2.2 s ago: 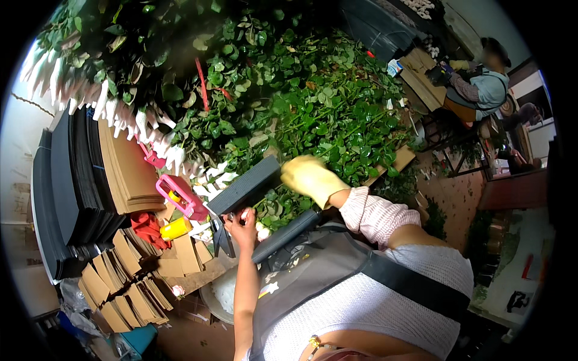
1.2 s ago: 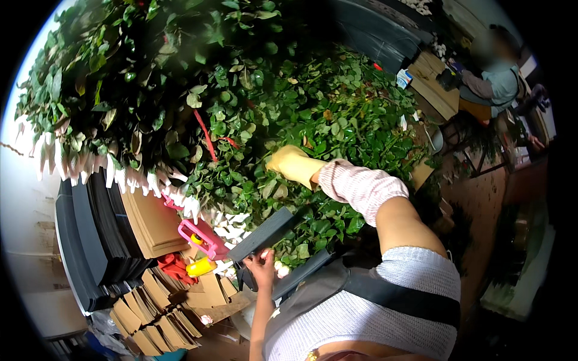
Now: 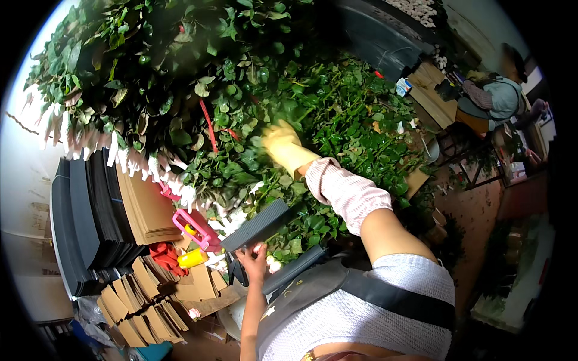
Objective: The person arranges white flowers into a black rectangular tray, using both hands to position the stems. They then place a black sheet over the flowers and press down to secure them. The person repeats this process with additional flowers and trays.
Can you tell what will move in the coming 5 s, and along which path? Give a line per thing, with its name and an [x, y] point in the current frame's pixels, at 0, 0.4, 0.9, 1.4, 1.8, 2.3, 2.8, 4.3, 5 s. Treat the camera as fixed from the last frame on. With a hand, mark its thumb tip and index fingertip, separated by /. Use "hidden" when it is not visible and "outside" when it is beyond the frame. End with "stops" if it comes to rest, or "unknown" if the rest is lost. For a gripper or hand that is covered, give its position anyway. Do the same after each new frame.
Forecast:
pale pink rose with leafy stem: hidden [271, 143] [366, 222] [430, 228] [339, 216] [287, 230] [277, 236] [271, 238] [271, 238]
white mesh bud sleeve: hidden [205, 203] [294, 356] outside outside stops
left hand: [263, 246]/[254, 243] [265, 244]/[257, 240] [272, 240]/[262, 237] [271, 238]/[261, 237] [271, 238]/[262, 237] [269, 240]/[260, 241] [270, 239]/[259, 238] [257, 262]/[257, 254] [229, 258]/[223, 251]
right hand: [272, 146]/[268, 141] [290, 126]/[273, 117] [382, 184]/[363, 163] [375, 193]/[358, 160] [351, 196]/[336, 185] [300, 221]/[295, 212] [267, 232]/[263, 228] [284, 265]/[290, 251] [282, 266]/[283, 256]

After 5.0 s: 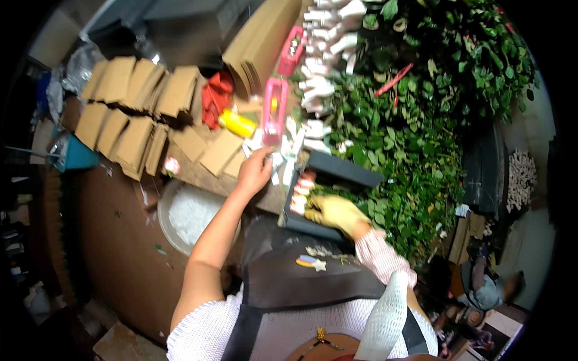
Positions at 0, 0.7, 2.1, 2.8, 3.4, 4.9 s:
black corrugated sheet: hidden [223, 34] [340, 149] [342, 151] [329, 153] [324, 121]
left hand: [269, 159]/[271, 150] [207, 11]/outside [313, 206]/[326, 184] [317, 208]/[324, 186] [294, 213]/[303, 198] [294, 196]/[301, 184]
right hand: [309, 215]/[313, 207] [349, 210]/[344, 193] [318, 217]/[315, 214] [285, 169]/[282, 143] [238, 159]/[241, 156] [339, 220]/[335, 203]

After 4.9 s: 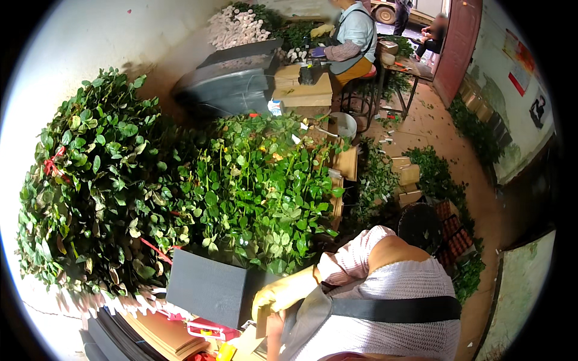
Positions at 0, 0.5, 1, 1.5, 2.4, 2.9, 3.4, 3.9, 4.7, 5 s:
black corrugated sheet: [215, 289] [217, 285] [220, 282] [223, 284] [219, 288] [214, 288] [234, 294] stops
small brown cardboard piece: [262, 320] [269, 316] [270, 305] [277, 301] [281, 305] [279, 306] [274, 306] [272, 306] [267, 305] [266, 306]
white-netted rose with green leaves: hidden hidden hidden hidden hidden hidden hidden [224, 256] [286, 269] [300, 266]
left hand: [284, 307]/[274, 300] [285, 310]/[276, 302] [287, 302]/[278, 294] [287, 302]/[276, 295] [293, 308]/[269, 295] [292, 308]/[268, 296] [288, 311]/[274, 305] [285, 313]/[274, 305] [293, 313]/[258, 307] [291, 317]/[280, 310]
right hand: [270, 316]/[258, 316] [273, 310]/[271, 307] [272, 294]/[274, 296] [274, 294]/[279, 292] [297, 289]/[297, 281] [202, 239]/[187, 246] [239, 252]/[237, 254] [229, 230]/[227, 235] [300, 222]/[288, 235] [279, 224]/[274, 222]

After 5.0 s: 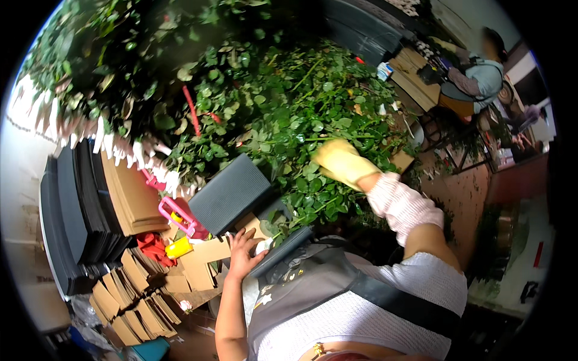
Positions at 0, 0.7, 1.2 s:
white-netted rose with yellow leaves: hidden [295, 132] [294, 109]
right hand: [325, 165]/[322, 160] [323, 116]/[320, 104] [329, 111]/[326, 105]

